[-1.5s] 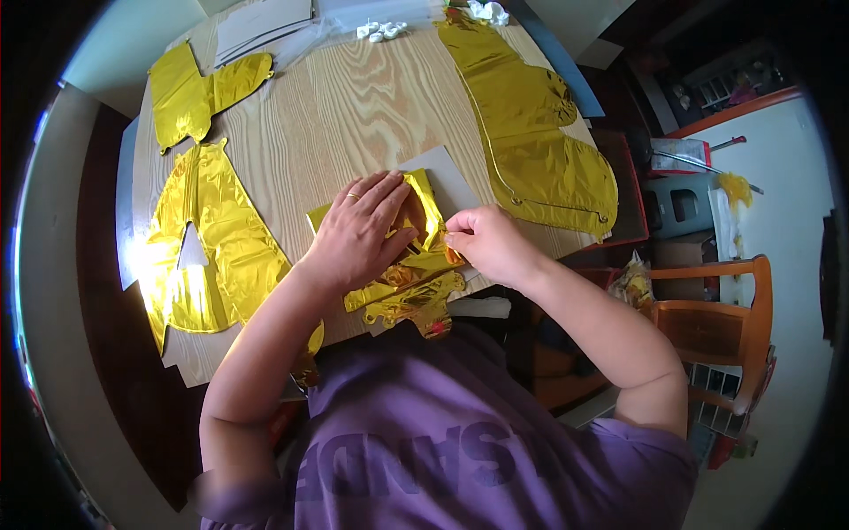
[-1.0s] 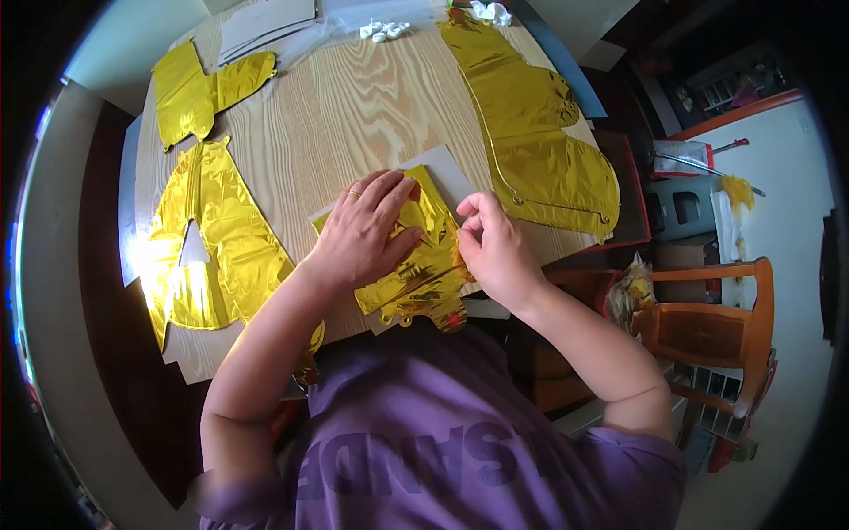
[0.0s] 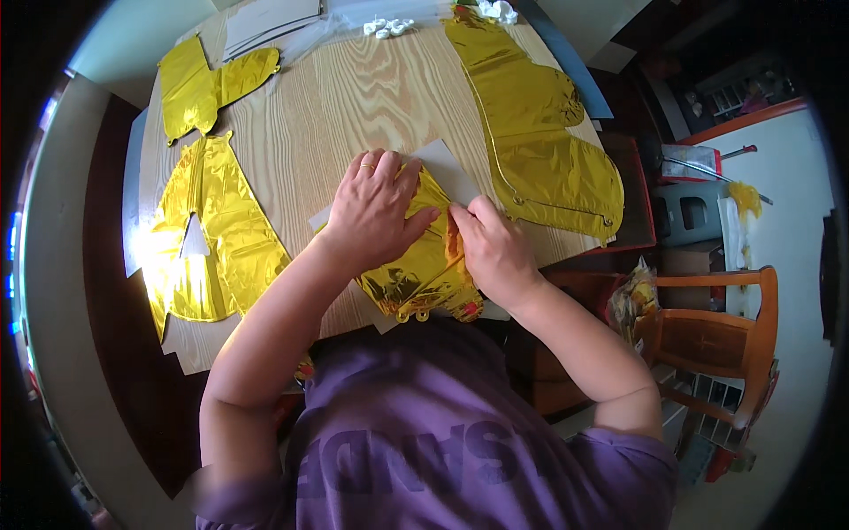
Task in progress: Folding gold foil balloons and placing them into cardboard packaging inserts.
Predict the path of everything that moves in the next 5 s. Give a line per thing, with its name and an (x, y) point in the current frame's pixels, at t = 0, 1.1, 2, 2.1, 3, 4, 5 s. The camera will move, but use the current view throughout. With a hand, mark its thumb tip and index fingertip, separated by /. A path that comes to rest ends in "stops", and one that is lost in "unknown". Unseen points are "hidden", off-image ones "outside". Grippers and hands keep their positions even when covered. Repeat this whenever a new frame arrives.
left hand: (431, 214)/(417, 160) (451, 251)/(408, 161) (440, 270)/(388, 183) (426, 280)/(373, 193) (315, 239)/(318, 213) (317, 228)/(330, 235) (325, 223)/(334, 240)
right hand: (467, 232)/(456, 209) (428, 209)/(420, 159) (436, 207)/(421, 158) stops

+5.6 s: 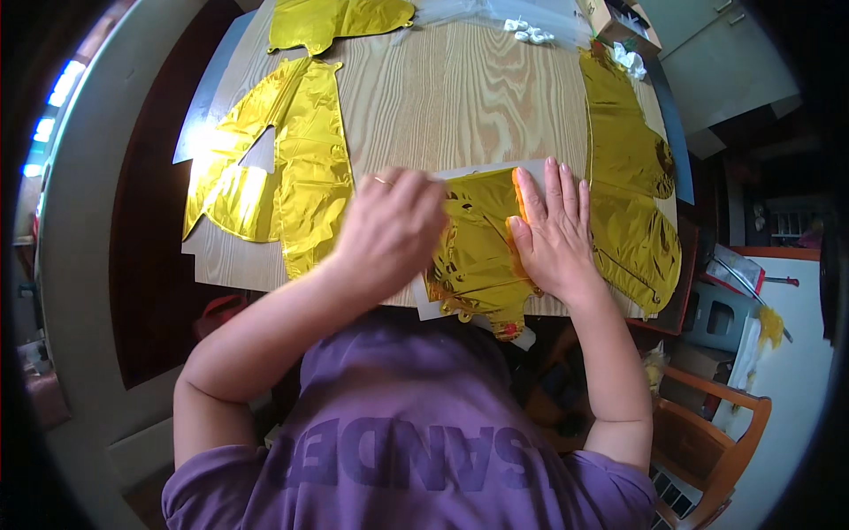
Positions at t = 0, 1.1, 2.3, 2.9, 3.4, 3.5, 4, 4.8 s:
left hand: (441, 226)/(431, 197) (462, 287)/(431, 189) (418, 196)/(403, 196) (398, 193)/(396, 177) (401, 192)/(398, 186) (402, 192)/(399, 186) (400, 192)/(396, 190) (406, 193)/(402, 196)

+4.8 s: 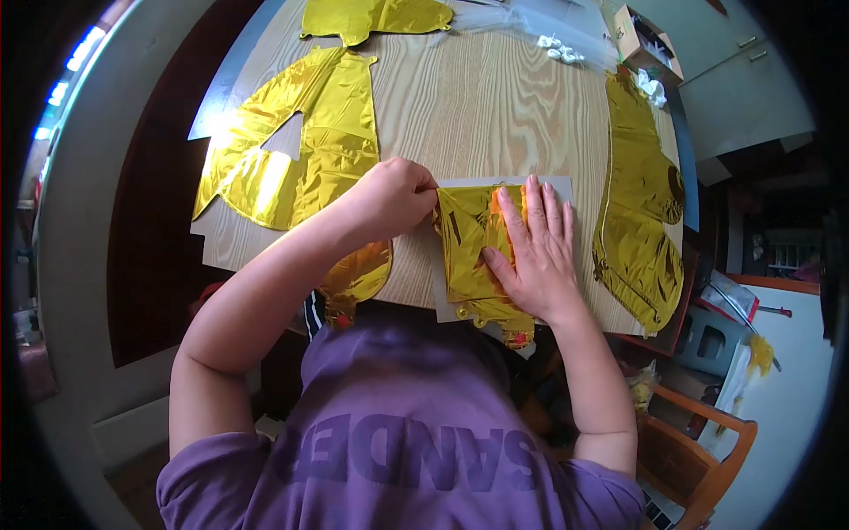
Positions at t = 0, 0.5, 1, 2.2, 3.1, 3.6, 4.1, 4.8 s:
left hand: (432, 195)/(426, 198) (438, 198)/(423, 214) (437, 195)/(425, 210) (440, 205)/(429, 220) (429, 198)/(435, 185) (432, 198)/(425, 191) (413, 231)/(417, 218) (425, 252)/(438, 216)

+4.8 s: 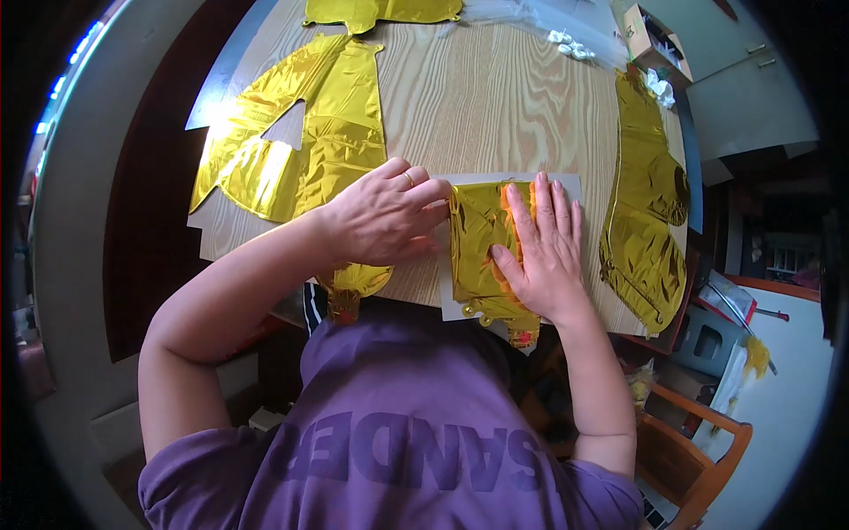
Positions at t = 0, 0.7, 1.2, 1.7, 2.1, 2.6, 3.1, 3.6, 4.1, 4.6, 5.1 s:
left hand: (430, 248)/(444, 211) (425, 259)/(447, 202) (402, 247)/(439, 203) (409, 256)/(446, 211) (417, 262)/(463, 201) (418, 269)/(458, 220) (448, 195)/(432, 183) (448, 196)/(431, 196) (441, 202)/(438, 200) (439, 201)/(436, 190) (442, 187)/(435, 189)

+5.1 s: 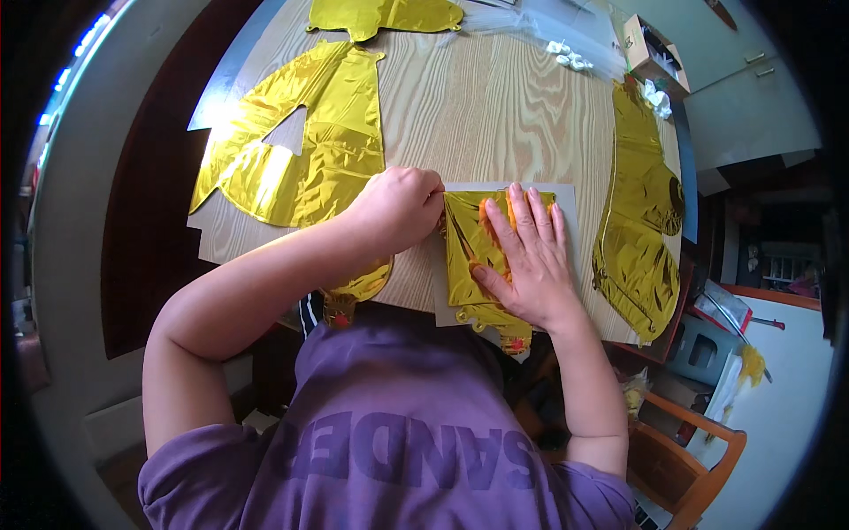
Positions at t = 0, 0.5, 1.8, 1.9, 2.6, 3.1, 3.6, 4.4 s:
left hand: (438, 195)/(431, 197) (439, 201)/(432, 207) (446, 204)/(437, 223) (450, 197)/(444, 221) (450, 215)/(424, 229) (466, 278)/(479, 207) (459, 294)/(472, 203) (455, 260)/(473, 179)

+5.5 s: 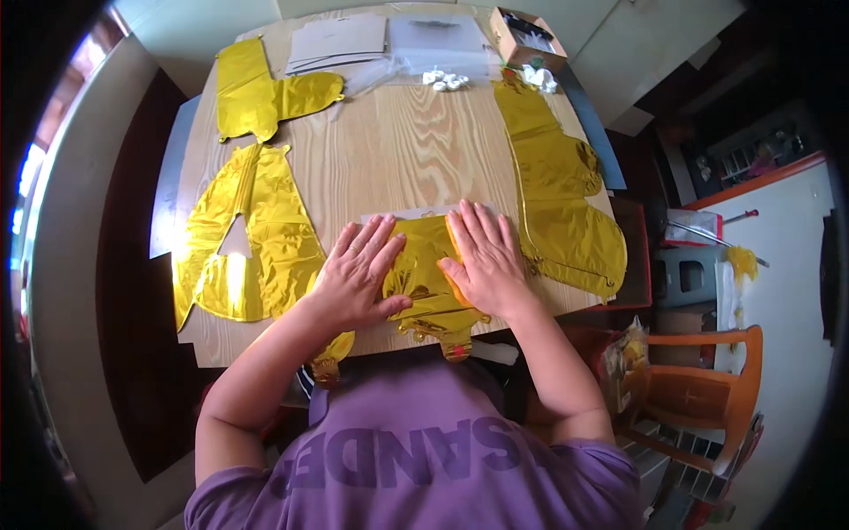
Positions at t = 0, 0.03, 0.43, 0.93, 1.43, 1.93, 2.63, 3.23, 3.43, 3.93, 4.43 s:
folded gold foil balloon: (424, 268) (423, 267) (423, 269) (424, 269) (435, 268) (432, 251) (430, 264) (434, 258) (427, 265) (433, 268) (417, 272)
small white ribbon bundle: (439, 87) (439, 87) (439, 87) (439, 87) (446, 92) (490, 323) hidden hidden hidden hidden hidden
left hand: (407, 302)/(397, 234) (407, 302)/(398, 235) (388, 322)/(401, 294) (396, 289)/(410, 262) (395, 288)/(410, 263) (378, 257)/(392, 239) (382, 242)/(391, 230) (387, 265)/(404, 254) (387, 313)/(406, 260) (435, 306)/(430, 229) (417, 314)/(399, 242)

